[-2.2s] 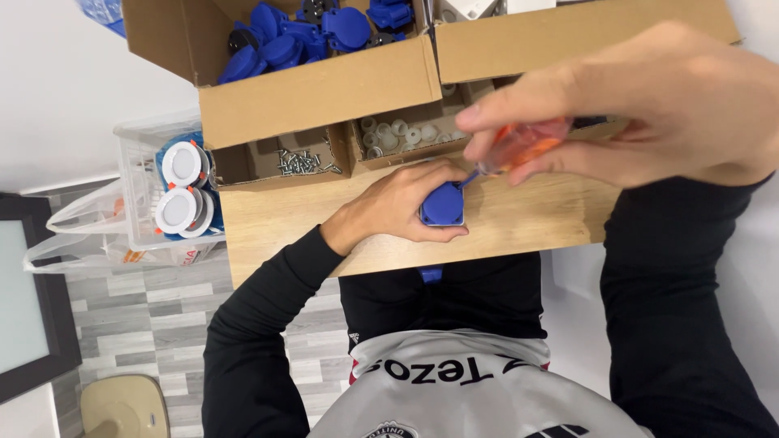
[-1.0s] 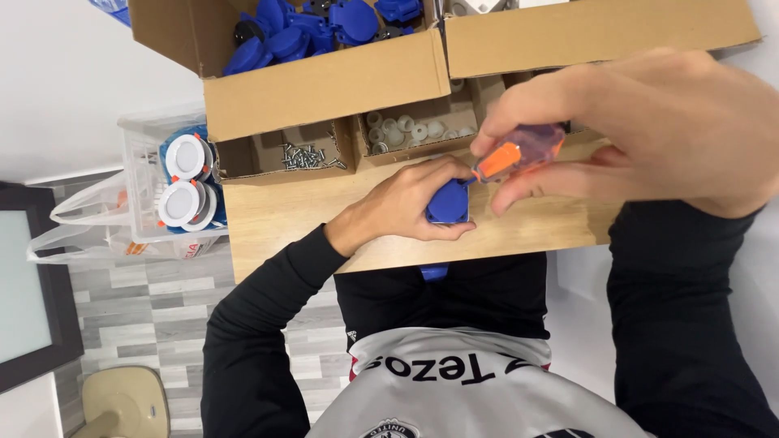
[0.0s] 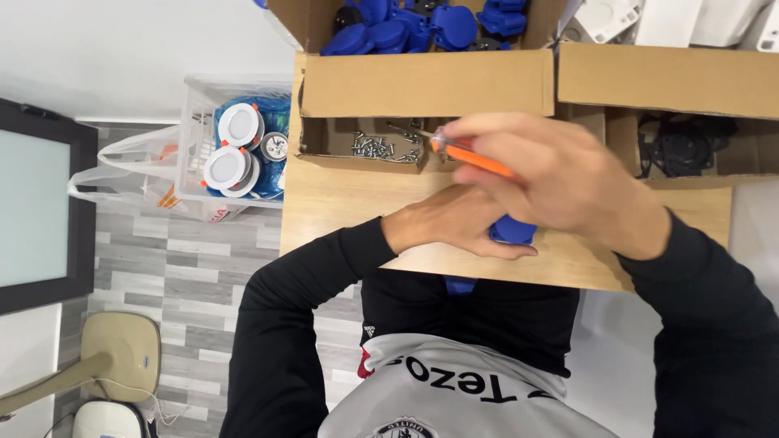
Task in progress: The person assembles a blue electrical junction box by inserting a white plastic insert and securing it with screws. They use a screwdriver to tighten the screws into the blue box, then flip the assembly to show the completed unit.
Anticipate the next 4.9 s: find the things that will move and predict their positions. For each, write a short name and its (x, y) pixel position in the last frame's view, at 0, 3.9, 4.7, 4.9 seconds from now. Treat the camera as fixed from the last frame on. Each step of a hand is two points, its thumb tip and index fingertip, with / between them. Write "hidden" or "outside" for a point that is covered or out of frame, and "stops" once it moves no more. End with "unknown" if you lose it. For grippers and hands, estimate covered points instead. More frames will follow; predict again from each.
orange-handled screwdriver: (455, 150) outside (722, 193) (695, 183)
blue-lidded junction box: (514, 227) (562, 236) (516, 229) (514, 224)
small silver screw: hidden (508, 75) (572, 241) (573, 226)
left hand: (528, 254)/(534, 220) (559, 78)/(568, 70) (478, 224)/(520, 229) (490, 224)/(518, 213)
right hand: (463, 177)/(470, 164) outside (725, 210)/(706, 152) (689, 201)/(679, 154)

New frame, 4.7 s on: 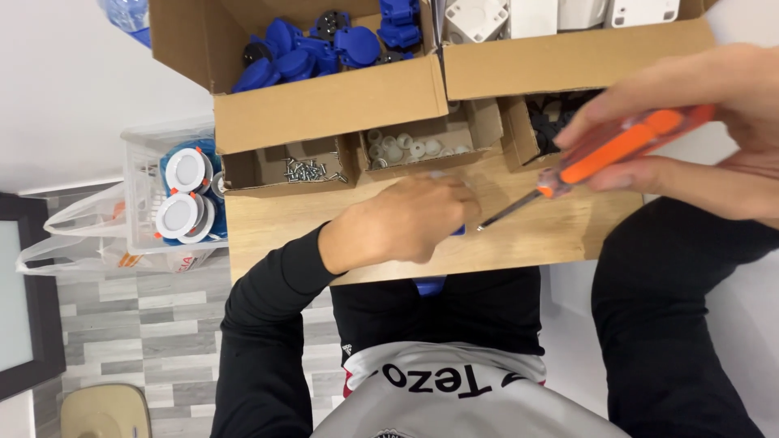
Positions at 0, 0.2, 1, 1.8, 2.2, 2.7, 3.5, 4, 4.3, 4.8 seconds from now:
orange-handled screwdriver: (587, 163) (560, 159) (526, 144) (525, 131) (540, 154) (524, 159) (540, 152) (554, 158) (532, 166) (520, 167)
small silver screw: (480, 229) (473, 216) (469, 199) (480, 189) (482, 193) hidden hidden (486, 190) stops
left hand: (420, 226)/(460, 223) (434, 224)/(458, 208) (466, 258)/(485, 193) (469, 251)/(482, 208) (470, 251)/(482, 207) (469, 251)/(481, 206) (470, 249)/(472, 210) (470, 251)/(483, 208) stops
right hand: (594, 178)/(565, 130) (560, 175)/(541, 137) (547, 170)/(507, 88) (526, 176)/(490, 90) (550, 183)/(511, 120) (479, 200)/(502, 130) (478, 189)/(509, 133) (576, 157)/(514, 107) (533, 194)/(498, 139) (482, 231)/(504, 137)

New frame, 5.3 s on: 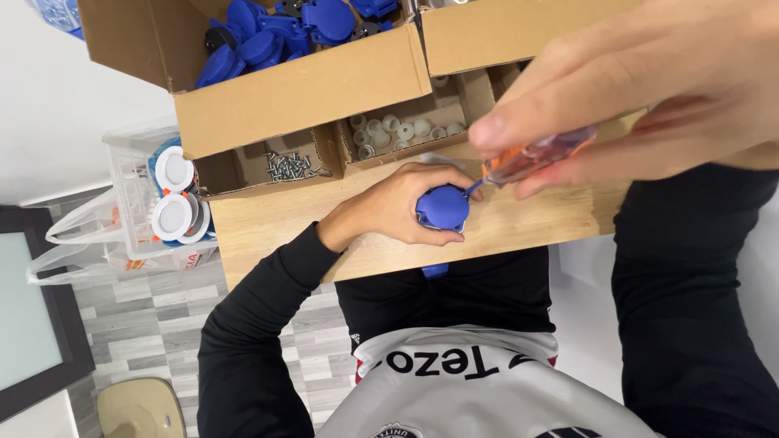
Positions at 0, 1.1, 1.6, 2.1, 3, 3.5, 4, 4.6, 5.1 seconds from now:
orange-handled screwdriver: (521, 161) (525, 163) (511, 166) (538, 167) (550, 157) (530, 175) (542, 156) (522, 158) (486, 106)
right hand: (522, 184)/(474, 129) (524, 184)/(478, 134) (468, 204)/(471, 138) (560, 162)/(480, 122) (486, 219)/(456, 122) (513, 204)/(474, 140) (566, 143)/(484, 141) (510, 199)/(481, 123) (553, 116)/(515, 47)

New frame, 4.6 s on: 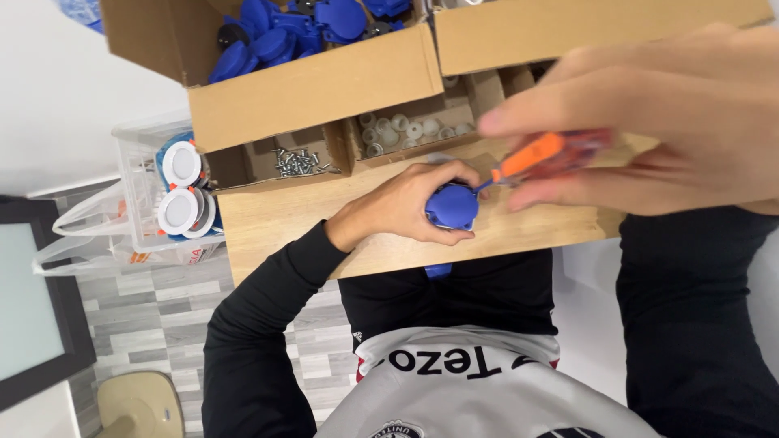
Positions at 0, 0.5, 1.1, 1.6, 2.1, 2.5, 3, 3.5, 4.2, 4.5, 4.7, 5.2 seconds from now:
orange-handled screwdriver: (531, 159) (495, 108) (325, 130) (341, 132) (513, 181) (568, 218) (574, 229) (567, 226) (610, 235) (622, 221) (616, 205) (589, 212)
blue-lidded junction box: (452, 207) (451, 212) (449, 211) (446, 217) (446, 217) (446, 217) (446, 217) (446, 217) (446, 217) (455, 219) (457, 231) (457, 234)
small silver screw: hidden hidden hidden (256, 140) (309, 180) (365, 224) (389, 241) (393, 250) (441, 289) (470, 261) (476, 245) (473, 251)
left hand: (469, 241)/(475, 190) (470, 235)/(474, 199) (468, 233)/(465, 197) (474, 260)/(474, 218) (323, 239)/(307, 219) (382, 248)/(363, 215) (397, 246)/(396, 233) (399, 253)/(398, 244) (452, 287)/(452, 248) (452, 248)/(473, 219) (456, 253)/(473, 220) (464, 256)/(468, 207)
right hand: (518, 199)/(491, 124) (561, 119)/(525, 51) (336, 141)/(318, 111) (351, 148)/(345, 111) (571, 196)/(641, 149) (655, 227)/(708, 183) (651, 235)/(692, 199) (639, 230)/(684, 186) (695, 224)/(693, 184) (694, 219)/(677, 173) (676, 202)/(654, 158) (642, 206)/(698, 144)

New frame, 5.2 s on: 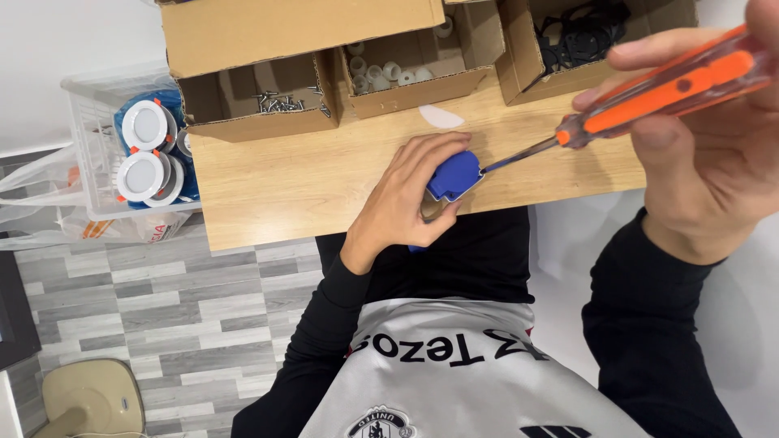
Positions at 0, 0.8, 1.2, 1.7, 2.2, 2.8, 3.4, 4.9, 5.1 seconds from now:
orange-handled screwdriver: (602, 119) (609, 125) (610, 141) (619, 135) (607, 141) (602, 131) (602, 126) (596, 126) (606, 128)
small silver screw: (481, 172) (487, 173) (484, 172) (486, 173) (488, 172) (491, 172) (493, 173) (496, 186) (512, 205)
right hand: (655, 111)/(724, 24) (580, 124)/(714, 13) (676, 119)/(648, 78) (554, 135)/(698, 47) (640, 177)/(680, 62) (572, 143)/(690, 31) (554, 154)/(671, 34) (514, 155)/(635, 49) (596, 130)/(656, 23)

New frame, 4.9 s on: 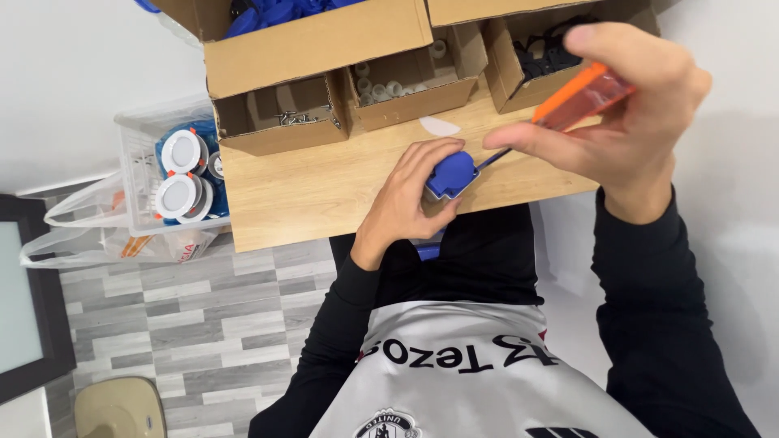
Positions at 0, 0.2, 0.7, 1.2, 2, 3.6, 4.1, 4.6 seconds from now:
orange-handled screwdriver: (554, 112) (550, 106) (539, 112) (530, 114) (529, 97) (462, 135) (374, 87) (463, 100)
blue-lidded junction box: (452, 175) (451, 174) (453, 178) (451, 176) (454, 169) (469, 172) (456, 170) (449, 160)
small silver screw: (476, 170) (482, 177) (491, 197) (488, 195) (494, 121) hidden hidden hidden
small silver screw: hidden hidden hidden hidden hidden hidden (301, 83) (323, 83)
left hand: (460, 198)/(462, 147) (462, 196)/(462, 147) (465, 202)/(463, 148) (466, 200)/(459, 146) (477, 191)/(457, 140) (477, 200)/(458, 139) (468, 182)/(453, 138) (470, 193)/(441, 130)
right hand: (490, 143)/(575, 46) (547, 111)/(567, 18) (507, 114)/(541, 39) (515, 133)/(537, 41) (508, 118)/(534, 50) (491, 118)/(451, 134) (411, 103)/(393, 58) (515, 115)/(548, 90)

